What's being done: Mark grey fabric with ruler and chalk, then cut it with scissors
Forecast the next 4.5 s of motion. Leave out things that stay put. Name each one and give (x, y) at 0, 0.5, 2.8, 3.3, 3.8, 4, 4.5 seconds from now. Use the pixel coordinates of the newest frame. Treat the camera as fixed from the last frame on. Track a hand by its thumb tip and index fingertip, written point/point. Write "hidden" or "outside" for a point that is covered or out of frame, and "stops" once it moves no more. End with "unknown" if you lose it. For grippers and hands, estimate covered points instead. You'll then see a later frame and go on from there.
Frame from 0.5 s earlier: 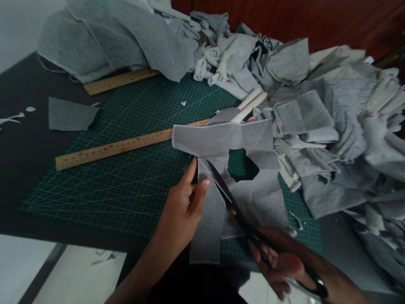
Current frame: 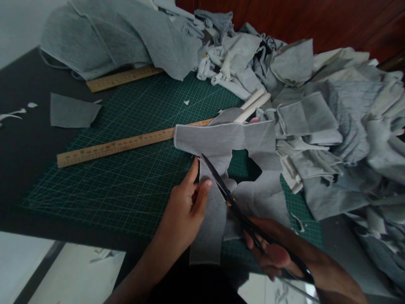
black tailor's scissors: (233, 206) (230, 199) (228, 195) (227, 196) (266, 188) (294, 157) (285, 133)
small pointed grey fabric piece: (211, 220) (210, 217) (211, 216) (210, 219) (188, 211) (186, 202) (217, 157)
left hand: (213, 179)/(205, 162) (212, 178)/(206, 160) (211, 177)/(207, 159) (211, 177)/(206, 159) (202, 168)/(201, 168) (209, 155)/(201, 174) (242, 105)/(227, 131)

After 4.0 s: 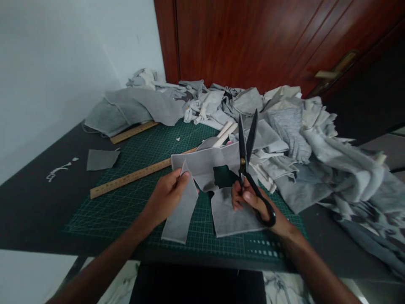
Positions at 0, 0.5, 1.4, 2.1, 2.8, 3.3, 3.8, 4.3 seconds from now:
black tailor's scissors: (243, 164) (237, 150) (244, 153) (239, 155) stops
small pointed grey fabric piece: (182, 208) (198, 172) (220, 155) (219, 160) (223, 165) (220, 166) stops
left hand: (194, 172)/(192, 187) (206, 140)/(203, 155) (236, 129)/(222, 143) (236, 130)/(229, 140) (240, 133)/(232, 144) (239, 135)/(233, 144) stops
right hand: (241, 192)/(234, 196) (233, 174)/(228, 171) (247, 179)/(234, 174) (248, 180)/(231, 178) (246, 183)/(233, 181) (246, 181)/(233, 182) stops

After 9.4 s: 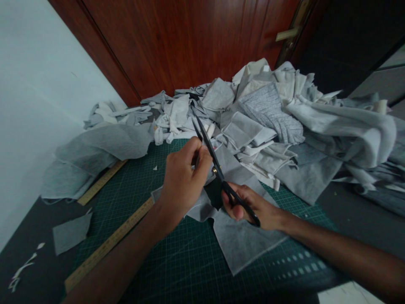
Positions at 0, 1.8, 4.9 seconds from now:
black tailor's scissors: (217, 170) (232, 167) hidden
small pointed grey fabric piece: (198, 204) (213, 199) (175, 217)
left hand: (205, 150)/(201, 167) (207, 176)/(207, 188) (165, 192)/(162, 223)
right hand: (238, 218)/(230, 210) (219, 200)/(227, 186) unknown

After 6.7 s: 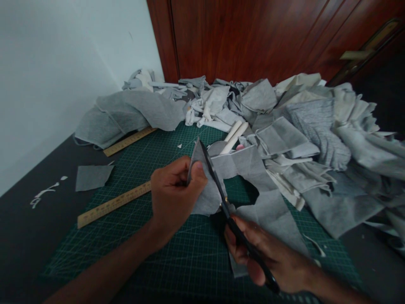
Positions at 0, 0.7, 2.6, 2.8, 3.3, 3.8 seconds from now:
black tailor's scissors: (225, 205) (225, 205) (235, 186) (244, 175) (247, 170) (227, 194)
small pointed grey fabric piece: (206, 190) (207, 193) hidden (213, 205) (214, 196) (198, 191)
right hand: (234, 271)/(226, 250) (240, 266)/(236, 254) (261, 247)/(237, 233) (264, 226)/(241, 217) (267, 218)/(246, 211) (269, 252)/(239, 242)

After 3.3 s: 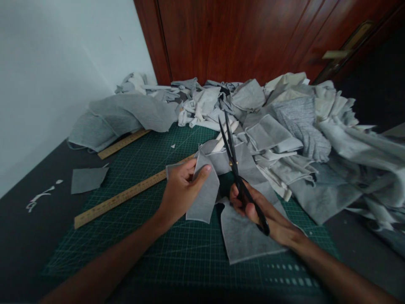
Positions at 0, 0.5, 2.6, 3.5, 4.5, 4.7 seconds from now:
black tailor's scissors: (234, 165) (215, 188) (215, 190) hidden (208, 194) (208, 194)
small pointed grey fabric piece: (204, 191) (188, 186) (192, 186) (188, 182) (185, 179) (185, 180)
left hand: (213, 169)/(209, 176) (189, 155)/(183, 162) (191, 155)/(185, 166) (186, 147)/(180, 167) (180, 148)/(177, 167) (179, 147)/(176, 166)
right hand: (248, 206)/(235, 204) (247, 234)/(227, 231) (237, 230)/(224, 232) unknown

